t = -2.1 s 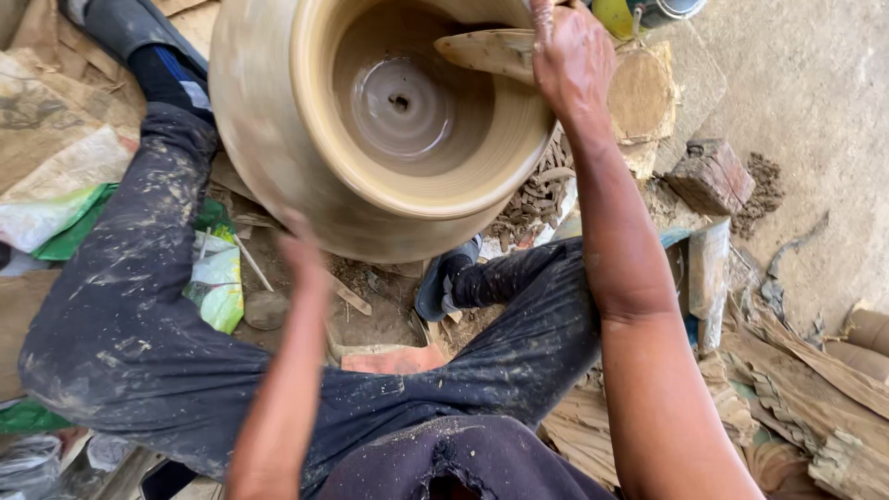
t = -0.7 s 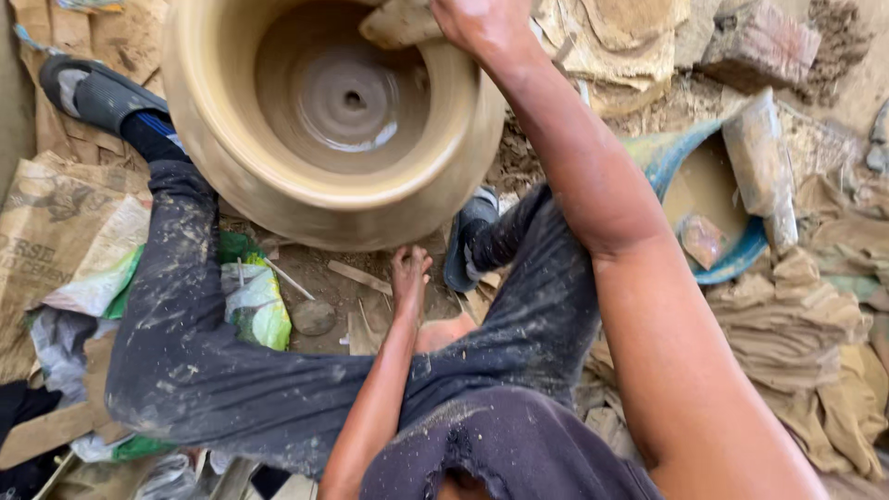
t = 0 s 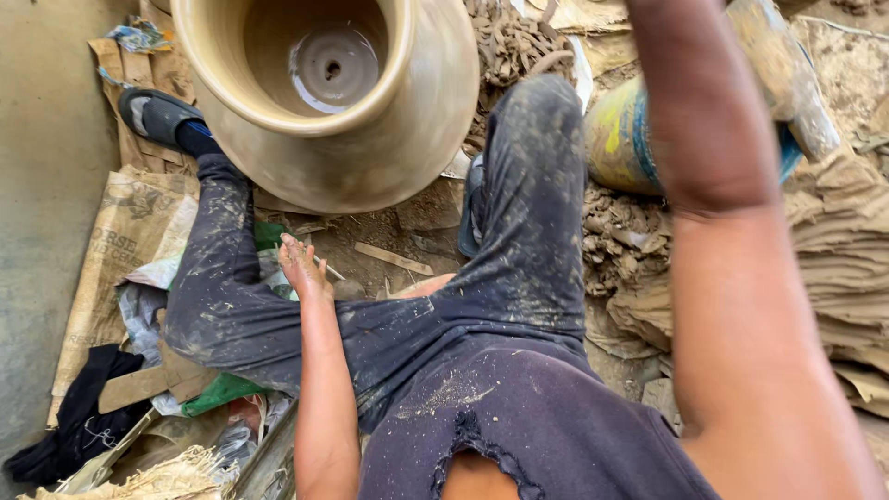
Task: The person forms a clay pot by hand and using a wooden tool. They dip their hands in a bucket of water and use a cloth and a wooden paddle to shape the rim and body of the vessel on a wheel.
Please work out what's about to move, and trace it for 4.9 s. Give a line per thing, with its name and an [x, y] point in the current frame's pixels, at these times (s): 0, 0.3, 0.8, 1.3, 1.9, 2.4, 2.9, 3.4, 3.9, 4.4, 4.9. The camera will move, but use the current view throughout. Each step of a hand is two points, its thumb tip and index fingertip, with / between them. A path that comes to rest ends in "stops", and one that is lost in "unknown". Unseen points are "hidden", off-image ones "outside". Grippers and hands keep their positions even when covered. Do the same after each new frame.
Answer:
clay pot: [299, 49] [299, 49] [299, 49] [299, 49] [299, 49] [299, 49] [299, 49] [270, 58] [289, 52] [296, 47] [293, 47]
clay-soaked cloth strip: hidden [746, 115] [731, 194] [719, 174] stops
small flat wooden paddle: [734, 146] [734, 146] [734, 146] [698, 103] [693, 134] [739, 156] [427, 58] [364, 60] [362, 67] [364, 66] [368, 72]
left hand: [285, 240]/[288, 241] [277, 236]/[279, 237] [255, 237]/[260, 243] [245, 250]/[249, 255] [235, 225]/[231, 224] [226, 177]/[227, 181] [343, 117]/[341, 92] [338, 7]/[368, 65] outside/[383, 49] outside/[393, 44] outside/[384, 46]

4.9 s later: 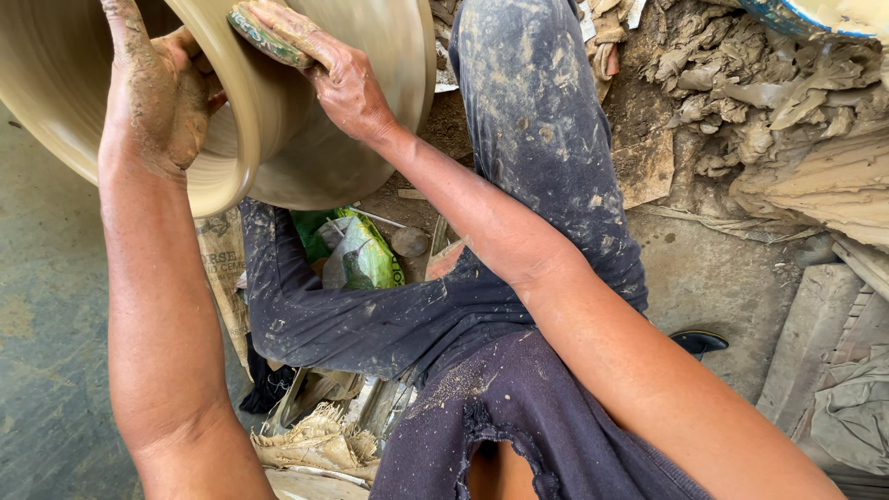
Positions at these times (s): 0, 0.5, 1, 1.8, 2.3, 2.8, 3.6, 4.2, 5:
clay pot: [139, 83] [137, 83] [144, 80] [139, 86] [169, 83] [159, 108] [159, 108] [159, 108] [142, 138]
round pottery wheel: [308, 81] [308, 81] [308, 81] [308, 81] [308, 81] [308, 81] [259, 104] [174, 163] [174, 163]
small flat wooden paddle: [269, 37] [280, 39] [284, 47] [303, 49] [310, 54] [313, 11] outside stops
left hand: outside/[241, 16] outside/[242, 28] outside/[236, 22] outside/[238, 21] [26, 37]/[119, 9] unknown
right hand: [309, 63]/[281, 15] [319, 72]/[301, 29] [323, 76]/[289, 27] [326, 76]/[311, 37] [325, 80]/[318, 44] [322, 32]/outside outside [652, 37]/outside [294, 108]/[219, 94]

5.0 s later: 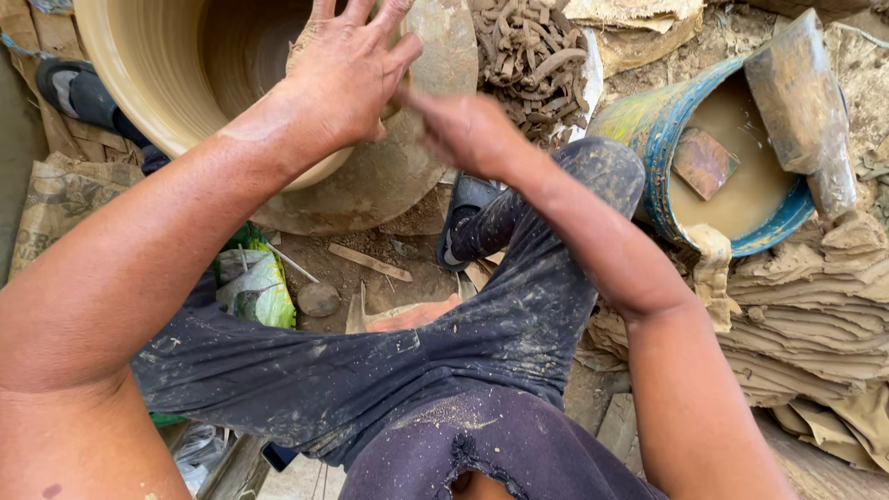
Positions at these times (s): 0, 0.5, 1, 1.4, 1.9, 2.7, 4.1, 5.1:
clay pot: [236, 62] [238, 74] [235, 71] [238, 72] [233, 76] [231, 77] [236, 83] [247, 84]
round pottery wheel: [333, 104] [333, 104] [322, 113] [319, 120] stops
left hand: [369, 133]/[407, 42] [376, 122]/[399, 24] [352, 180]/[395, 75] [371, 138]/[392, 28] [392, 128]/[382, 21] unknown
right hand: [423, 117]/[388, 78] [416, 156]/[417, 87] [438, 127]/[470, 96] [399, 135]/[373, 111] [411, 133]/[390, 51] [415, 144]/[391, 73] [407, 169]/[378, 99] [411, 163]/[371, 136]

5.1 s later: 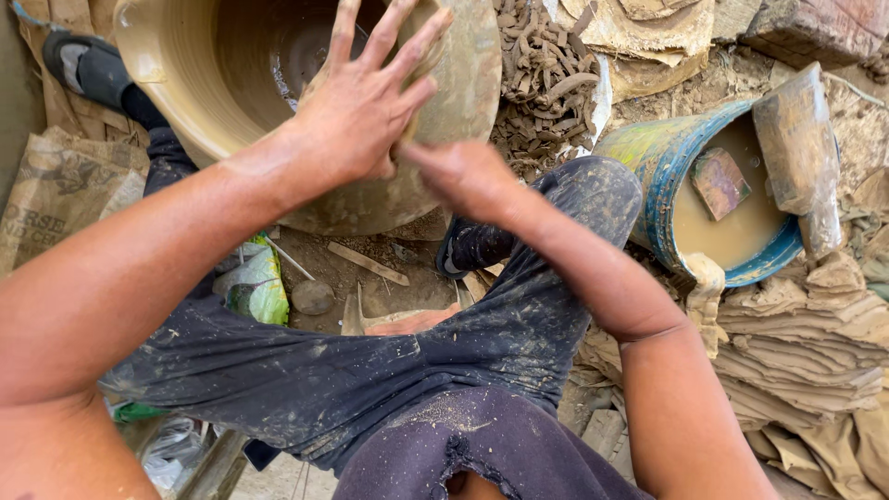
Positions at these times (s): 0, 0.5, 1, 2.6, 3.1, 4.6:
left hand: [376, 159]/[428, 74] [402, 148]/[446, 53] [390, 137]/[422, 49] unknown
right hand: [429, 162]/[394, 131] [427, 178]/[415, 102] [443, 141]/[408, 77] [461, 123]/[494, 107] [474, 118]/[493, 74] [444, 146]/[435, 125]

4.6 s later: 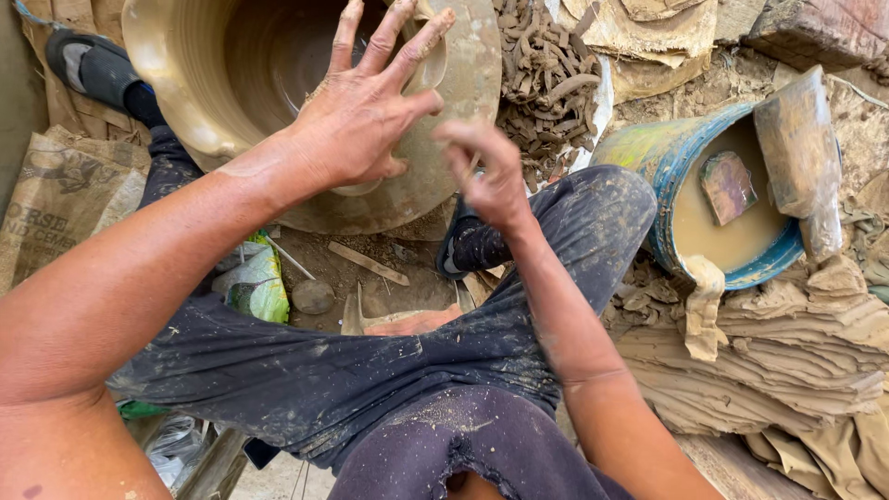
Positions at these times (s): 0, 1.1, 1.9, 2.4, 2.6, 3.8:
right hand: [451, 143]/[443, 122] [449, 132]/[442, 57] [450, 156]/[469, 73] [444, 171]/[479, 104] [471, 159]/[521, 135] [436, 155]/[414, 93]

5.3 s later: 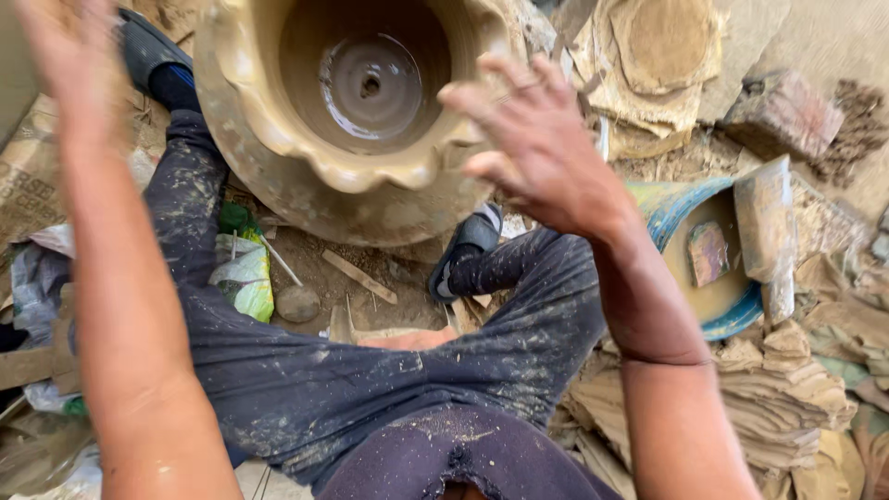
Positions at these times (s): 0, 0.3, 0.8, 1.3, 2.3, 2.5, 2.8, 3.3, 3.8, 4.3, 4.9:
clay pot: [364, 69] [364, 69] [364, 69] [354, 71] [368, 75] [377, 77] [382, 76] [370, 69] [377, 74] [402, 77] [398, 82]
round pottery wheel: [361, 108] [353, 114] [365, 107] [348, 121] [356, 123] [358, 127] [357, 129] [368, 120] [353, 126] [363, 125] [358, 118]
left hand: [138, 41]/[72, 12] [236, 124]/[220, 128] [405, 241]/[373, 236] [294, 219]/[291, 225] [299, 220]/[305, 219] [300, 219]/[306, 217] [299, 217]/[306, 218] [395, 228]/[385, 233] [300, 212]/[305, 223] [303, 214]/[310, 215] [254, 172]/[258, 174]
right hand: [474, 168]/[455, 93] [385, 199]/[393, 121] [341, 187]/[357, 115] [340, 160]/[357, 112] [303, 139]/[353, 137] [313, 138]/[348, 131] [316, 118]/[354, 138] [299, 122]/[361, 124] [289, 120]/[336, 122] [297, 57]/[314, 86] [574, 74]/[539, 48]

